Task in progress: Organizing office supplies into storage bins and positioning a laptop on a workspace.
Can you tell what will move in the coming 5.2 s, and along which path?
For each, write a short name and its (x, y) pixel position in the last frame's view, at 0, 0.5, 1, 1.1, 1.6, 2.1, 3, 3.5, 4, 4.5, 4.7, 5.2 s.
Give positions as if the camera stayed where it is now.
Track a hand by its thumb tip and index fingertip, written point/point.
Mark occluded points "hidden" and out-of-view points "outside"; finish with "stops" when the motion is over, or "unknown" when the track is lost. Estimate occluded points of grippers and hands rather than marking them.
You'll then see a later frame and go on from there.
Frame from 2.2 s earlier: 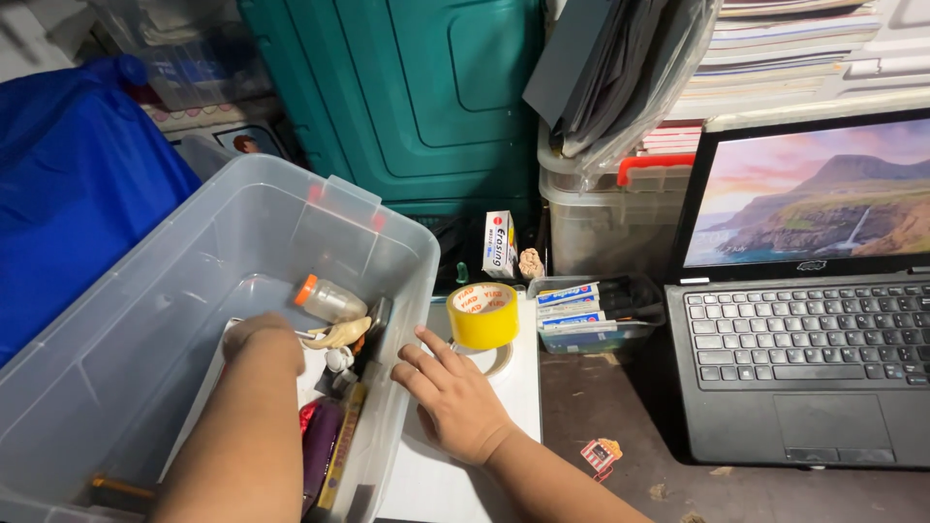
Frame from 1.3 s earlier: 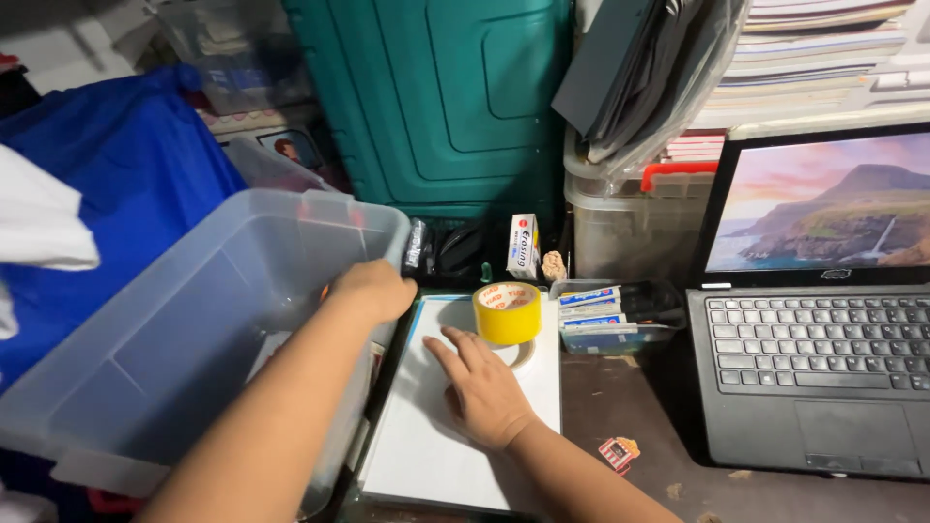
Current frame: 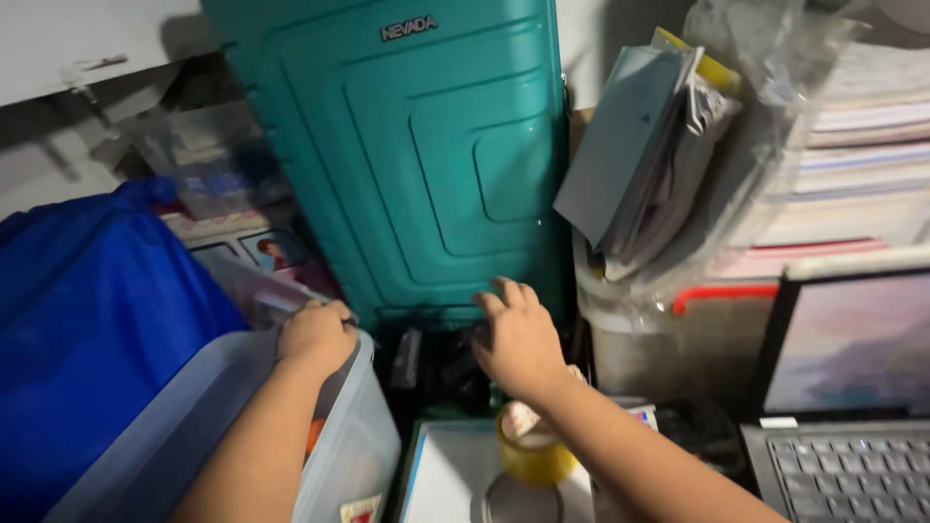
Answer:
large clear plastic storage bin: (240, 436) outside stops
clear bin lid with blue handle: (259, 288) (266, 285) (263, 278) (247, 261) (225, 240) (204, 320) (232, 465) (219, 471) (214, 471) (222, 472) (232, 463) (238, 451)
left hand: (351, 324)/(345, 313) (343, 299)/(320, 283) (318, 275)/(305, 272) (293, 265)/(281, 254) (257, 228)/(234, 217) (314, 345)/(213, 317) outside outside outside outside outside outside
right hand: (480, 337)/(475, 300) (480, 360)/(490, 316) (487, 361)/(495, 321) (488, 361)/(496, 321) (489, 348)/(481, 328) (467, 372)/(457, 349) outside/(388, 437) (322, 520)/(386, 432) (323, 511)/(373, 433) outside/(308, 509) outside outside

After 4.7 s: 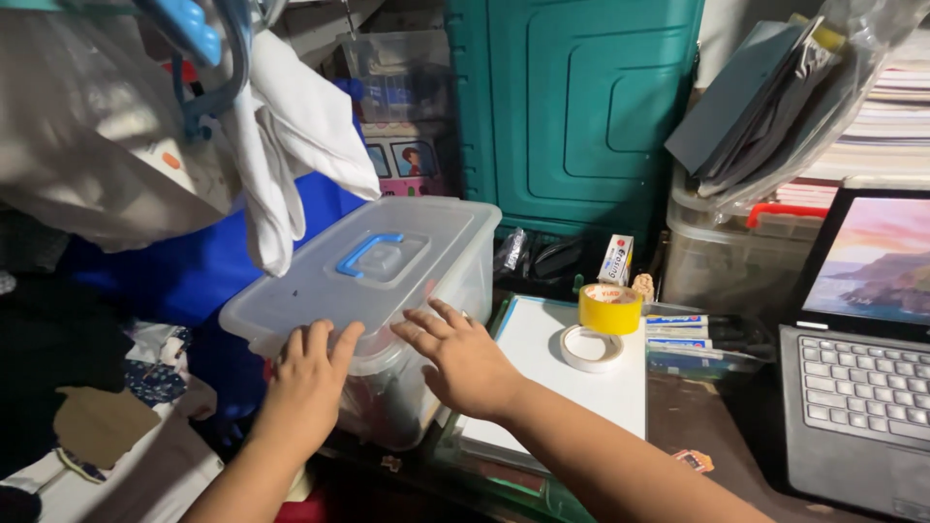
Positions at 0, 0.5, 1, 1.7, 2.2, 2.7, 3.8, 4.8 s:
yellow tape roll: (610, 308) (610, 308) (610, 308) (615, 300) (591, 254) (621, 243) stops
white tape roll: (591, 346) (591, 346) (591, 346) (591, 346) (591, 346) (591, 346) (587, 336) (650, 244)
left hand: (326, 375)/(353, 322) (315, 361)/(332, 342) (505, 335)/(522, 318) (568, 317)/(567, 311) (559, 315)/(560, 302) (563, 318)/(565, 301) (555, 308)/(561, 299) (568, 313)/(570, 303)
right hand: (430, 376)/(396, 324) (442, 386)/(403, 325) (534, 368)/(527, 315) (629, 335)/(643, 291) (603, 296)/(608, 265) (631, 259)/(639, 260) (608, 363)/(593, 343) (651, 263)/(667, 247)

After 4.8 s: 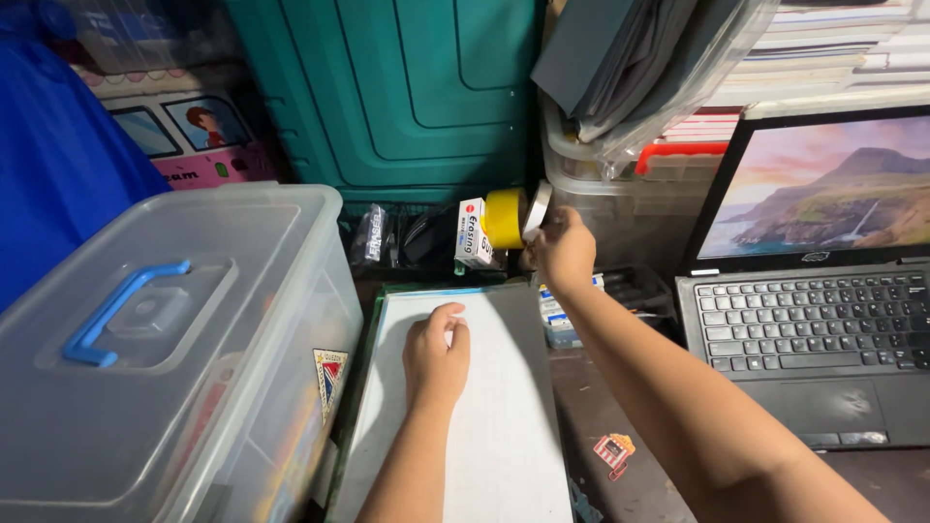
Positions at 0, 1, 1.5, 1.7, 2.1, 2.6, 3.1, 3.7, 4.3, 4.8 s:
white tape roll: (538, 211) (583, 217) stops
small clear tray of markers: (618, 302) (618, 302) (618, 302) (618, 302) (618, 302) (622, 307) (622, 321) (623, 367) (674, 375) (674, 375)
black open laptop: (814, 272) (814, 272) (814, 272) (809, 270) (831, 272) (866, 279) stops
left hand: (457, 321)/(457, 305) (532, 326)/(532, 304) (667, 300)/(654, 319) (665, 297)/(702, 313) (669, 294)/(725, 322) (682, 308)/(667, 325) (624, 356)/(618, 353) (548, 342)/(520, 310) (556, 307)/(525, 279) (639, 278)/(649, 295)
right hand: (541, 233)/(555, 210) (771, 386)/(784, 348) outside outside outside/(921, 325) outside (706, 376)/(691, 347) (649, 405)/(642, 329) (689, 375)/(684, 336) outside

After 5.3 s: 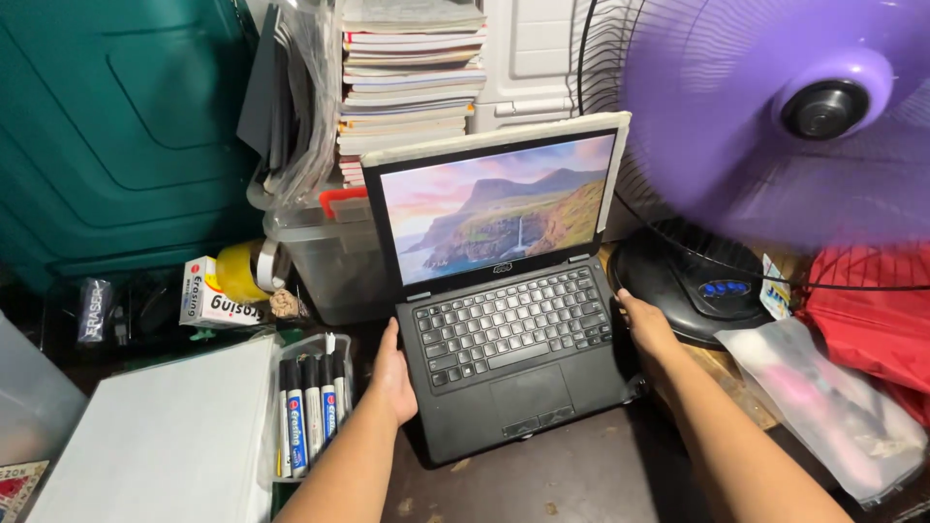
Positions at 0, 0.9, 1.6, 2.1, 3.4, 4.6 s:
black open laptop: (503, 283) (500, 290) (498, 294) (494, 297) stops
left hand: (394, 318)/(442, 330) (397, 312)/(425, 319) (400, 314)/(429, 323) (377, 312)/(408, 315) (403, 333)/(410, 347) (399, 286)/(421, 292)
right hand: (623, 294)/(607, 301) (616, 302)/(597, 313) (615, 305)/(598, 317) (610, 308)/(589, 322) (618, 307)/(596, 319) (609, 310)/(586, 326)

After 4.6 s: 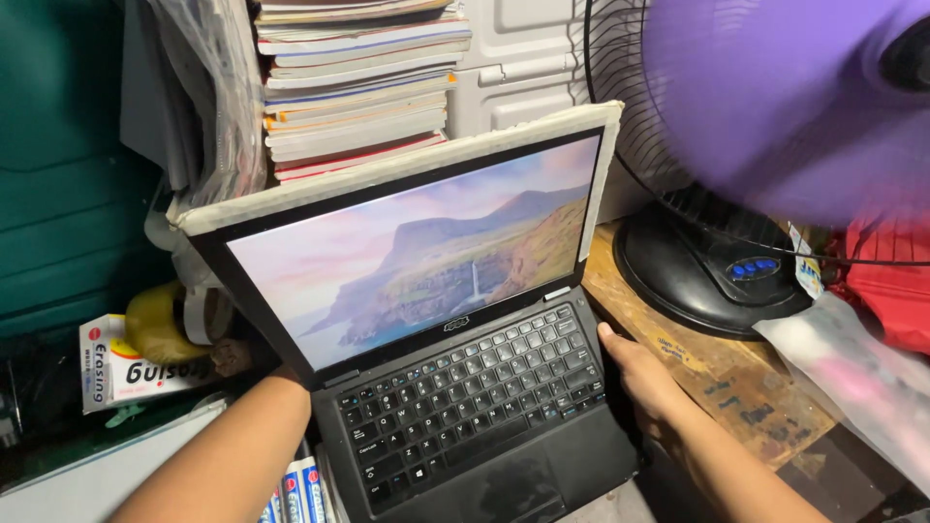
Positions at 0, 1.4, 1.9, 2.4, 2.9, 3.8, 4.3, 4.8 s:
black open laptop: (458, 334) (457, 406) (425, 321) (430, 332) (432, 324) (437, 326) (440, 330) (446, 329)
left hand: (345, 309)/(374, 313) (274, 366)/(305, 354) (162, 301)/(209, 309) (232, 310)/(267, 306) (248, 302)/(272, 301) (250, 298)/(274, 300) (254, 297)/(274, 292) (317, 385)/(277, 356)
right hand: (604, 328)/(576, 344) (591, 346)/(590, 341) (577, 248)/(577, 233) (568, 270)/(563, 259) (566, 289)/(558, 274) (588, 345)/(564, 340) (590, 348)/(567, 344) (598, 339)/(570, 344)

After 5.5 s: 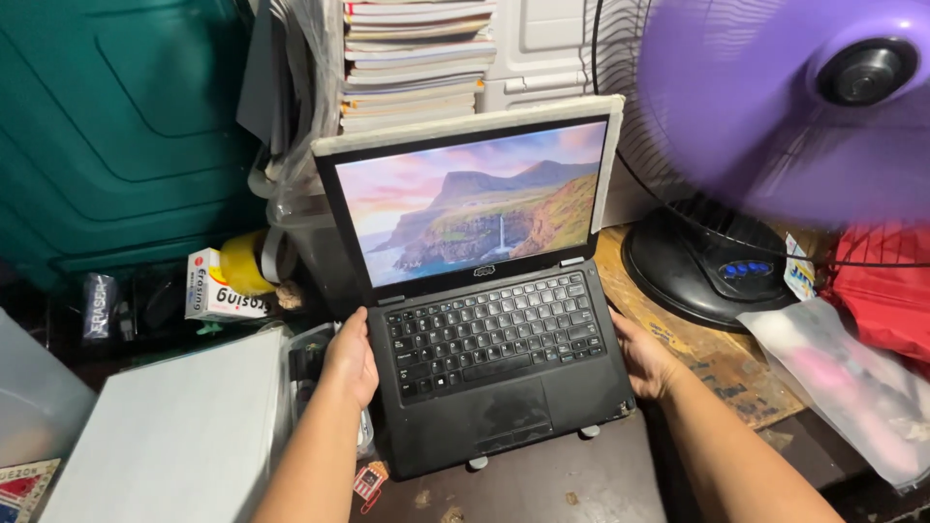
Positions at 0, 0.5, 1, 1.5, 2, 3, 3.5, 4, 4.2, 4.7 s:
black open laptop: (485, 285) (487, 286) (487, 287) (487, 285) (468, 264) stops
silver laptop stand: (533, 447) (539, 446) (541, 444) (535, 449) (443, 468) stops
left hand: (363, 309)/(386, 307) (366, 311)/(388, 310) (368, 309)/(392, 306) (370, 308)/(387, 317) (381, 369)/(339, 329) (347, 327)/(315, 279) stops
right hand: (609, 311)/(573, 339) (607, 296)/(567, 318) (611, 297)/(574, 318) (613, 312)/(594, 312) (555, 340)/(586, 306) (396, 350)/(399, 287) (383, 340)/(384, 273) stops

